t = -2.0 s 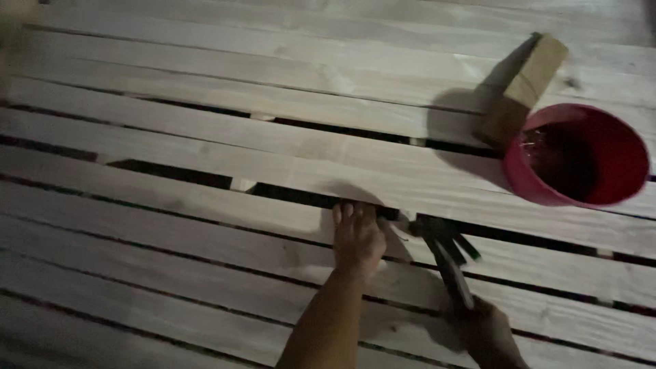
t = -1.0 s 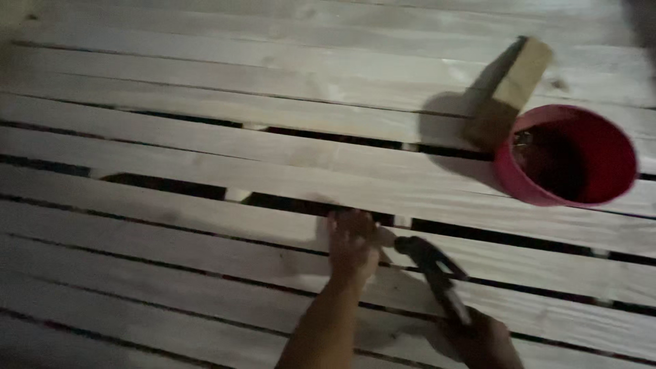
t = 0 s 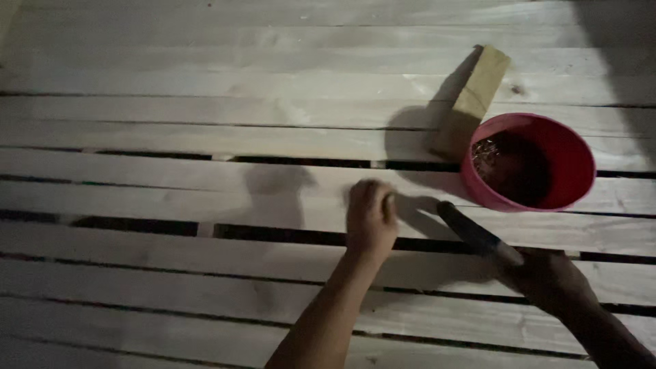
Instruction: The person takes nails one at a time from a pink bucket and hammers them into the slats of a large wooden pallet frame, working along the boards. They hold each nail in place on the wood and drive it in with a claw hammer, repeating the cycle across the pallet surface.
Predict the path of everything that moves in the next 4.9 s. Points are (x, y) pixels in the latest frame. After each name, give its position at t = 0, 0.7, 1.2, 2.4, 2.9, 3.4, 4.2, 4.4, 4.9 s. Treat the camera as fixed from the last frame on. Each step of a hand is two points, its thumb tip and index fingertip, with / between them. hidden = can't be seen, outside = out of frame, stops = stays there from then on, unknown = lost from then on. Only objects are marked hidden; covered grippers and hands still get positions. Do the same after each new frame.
claw hammer: (494, 246) (516, 280) (515, 284) (516, 277) (519, 273) (480, 273) (458, 277) stops
small metal nail: hidden hidden hidden (518, 184) (452, 169) (364, 203) (376, 220) stops
left hand: (388, 199)/(389, 191) (497, 188)/(498, 190) (497, 205)/(501, 202) (518, 179)/(524, 177) (453, 170)/(453, 164) (361, 202)/(357, 200) (372, 230)/(372, 222) (369, 220)/(371, 217) (376, 211)/(375, 207)
right hand: (500, 271)/(509, 267) (523, 307)/(529, 306) (517, 308)/(523, 315) (521, 304)/(526, 303) (526, 302)/(532, 303) (490, 306)/(497, 303) (469, 301)/(476, 304) (468, 302)/(476, 307) (471, 304)/(481, 311)

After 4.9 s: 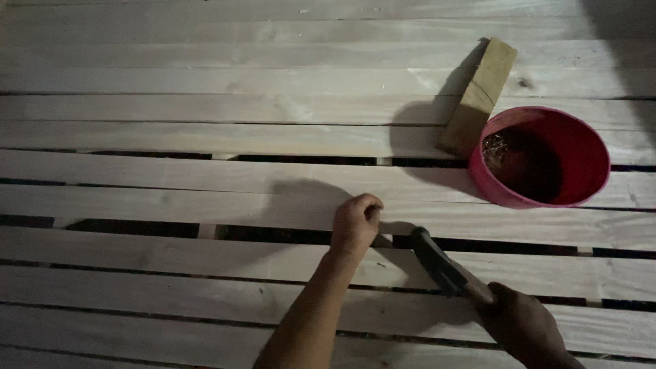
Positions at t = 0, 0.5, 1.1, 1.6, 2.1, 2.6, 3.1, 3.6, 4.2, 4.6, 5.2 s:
claw hammer: (459, 275) (460, 275) (459, 256) (453, 250) (435, 246) (432, 239) (446, 230) (461, 238) (456, 243) (444, 251) (449, 250)
left hand: (378, 210)/(377, 206) (381, 210)/(380, 210) (384, 207)/(384, 209) (389, 211)/(387, 213) (386, 208)/(384, 216) (368, 214)/(369, 205) (383, 218)/(382, 209) (383, 222)/(387, 216) (361, 226)/(353, 198) (368, 237)/(358, 200) (360, 228)/(357, 198)
right hand: (477, 302)/(486, 310) (477, 299)/(485, 302) (455, 296)/(465, 296) (441, 285)/(456, 281) (432, 286)/(442, 298) (427, 280)/(442, 293) (443, 277)/(455, 290) (458, 278)/(466, 293) (453, 287)/(465, 292) (448, 291)/(457, 288) (446, 289)/(454, 287)

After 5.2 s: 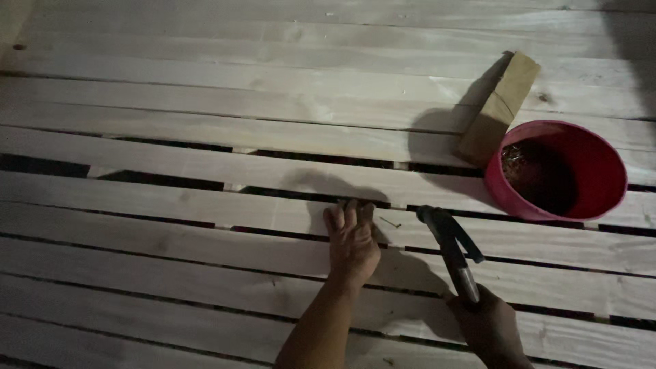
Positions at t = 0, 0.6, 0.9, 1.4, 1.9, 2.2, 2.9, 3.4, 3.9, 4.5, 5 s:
claw hammer: (455, 258) (452, 255) (447, 263) (452, 260) (441, 258) (513, 222) (445, 252) (442, 256) (446, 257) (478, 241) (466, 257)
left hand: (368, 231)/(368, 200) (372, 228)/(370, 202) (369, 233)/(370, 203) (370, 232)/(372, 202) (373, 232)/(375, 202) (372, 230)/(374, 199) (373, 235)/(374, 200) (377, 227)/(375, 198) (373, 240)/(373, 207) (370, 244)/(372, 217) (508, 190)/(516, 183)
right hand: (450, 296)/(458, 295) (446, 294)/(458, 298) (446, 300)/(458, 299) (445, 302)/(459, 301) (435, 293)/(445, 306) (455, 276)/(465, 287) (438, 286)/(448, 301) (436, 295)/(448, 300) (450, 297)/(459, 297) (465, 289)/(486, 277) (466, 272)/(473, 277)

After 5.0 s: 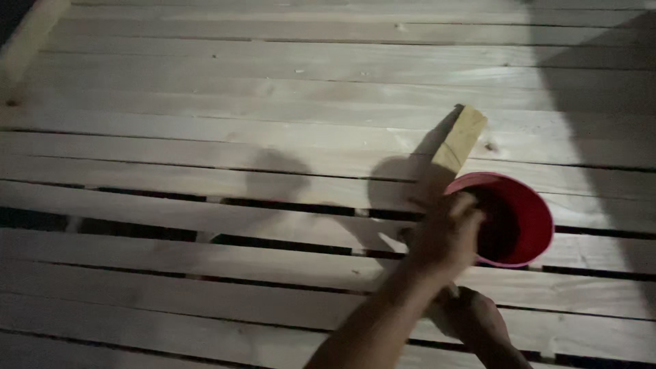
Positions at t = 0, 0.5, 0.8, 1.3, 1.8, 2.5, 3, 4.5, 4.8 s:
claw hammer: (443, 287) (415, 274) (414, 280) (427, 291) (431, 284) (431, 277) (461, 293) (455, 299) (441, 274)
small metal nail: hidden hidden hidden hidden hidden (456, 198) (353, 236) (364, 235) (366, 235)
left hand: (469, 227)/(475, 220) (485, 244)/(483, 242) (487, 243)/(486, 244) (474, 224)/(476, 220) (467, 221)/(466, 217) (452, 209)/(450, 200) (353, 240)/(357, 234) (365, 237)/(364, 230) (363, 236)/(363, 235)
right hand: (443, 303)/(451, 306) (438, 320)/(449, 315) (434, 326)/(445, 321) (426, 312)/(434, 312) (432, 305)/(440, 310) (437, 309)/(447, 307) (461, 321)/(471, 325) (458, 340)/(466, 336) (428, 313)/(438, 327)

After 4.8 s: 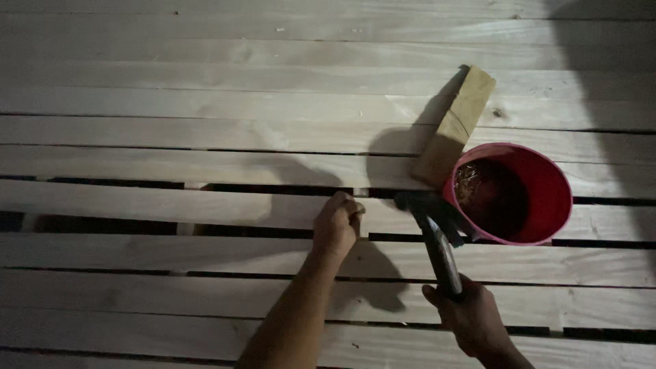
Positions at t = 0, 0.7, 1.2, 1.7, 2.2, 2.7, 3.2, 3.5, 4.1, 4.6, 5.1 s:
claw hammer: (439, 248) (423, 241) (413, 242) (427, 228) (426, 237) (423, 253) (425, 251) (419, 251) (422, 248) stops
left hand: (357, 213)/(357, 211) (367, 212)/(368, 209) (365, 207)/(365, 209) (340, 206)/(340, 194) (346, 212)/(339, 200) (334, 211)/(325, 202) (334, 205)/(325, 201) (338, 203)/(326, 198) (344, 212)/(326, 187) (348, 218)/(327, 190) (345, 218)/(327, 191)
right hand: (427, 287)/(436, 299) (409, 279)/(422, 285) (408, 283)/(420, 289) (415, 271)/(427, 273) (413, 276)/(423, 281) (417, 290)/(427, 293) (420, 286)/(429, 284) (422, 289)/(430, 285) (421, 284)/(431, 290) (425, 284)/(430, 283) (428, 283)/(435, 284)

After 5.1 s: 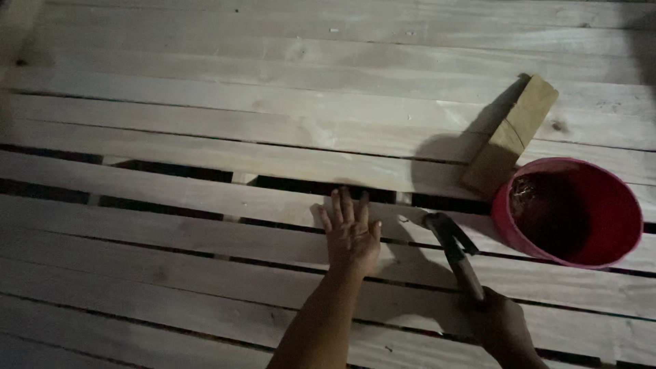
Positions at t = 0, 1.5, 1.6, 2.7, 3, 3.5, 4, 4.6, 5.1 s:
claw hammer: (459, 260) (484, 247) (452, 252) (510, 251) (508, 273) (523, 279) stops
left hand: (379, 221)/(362, 193) (379, 223)/(363, 200) (378, 227)/(365, 210) (381, 214)/(363, 184) (531, 214)/(539, 207) (532, 233)/(535, 233) (530, 237)/(530, 236) (543, 217)/(549, 217) (536, 204)/(542, 198)
right hand: (459, 296)/(466, 298) (440, 283)/(450, 298) (437, 285)/(444, 296) (501, 289)/(510, 292) (498, 290)/(508, 290) (530, 305)/(554, 274) (515, 321)/(549, 288) (518, 322)/(554, 292) (526, 326)/(562, 291)

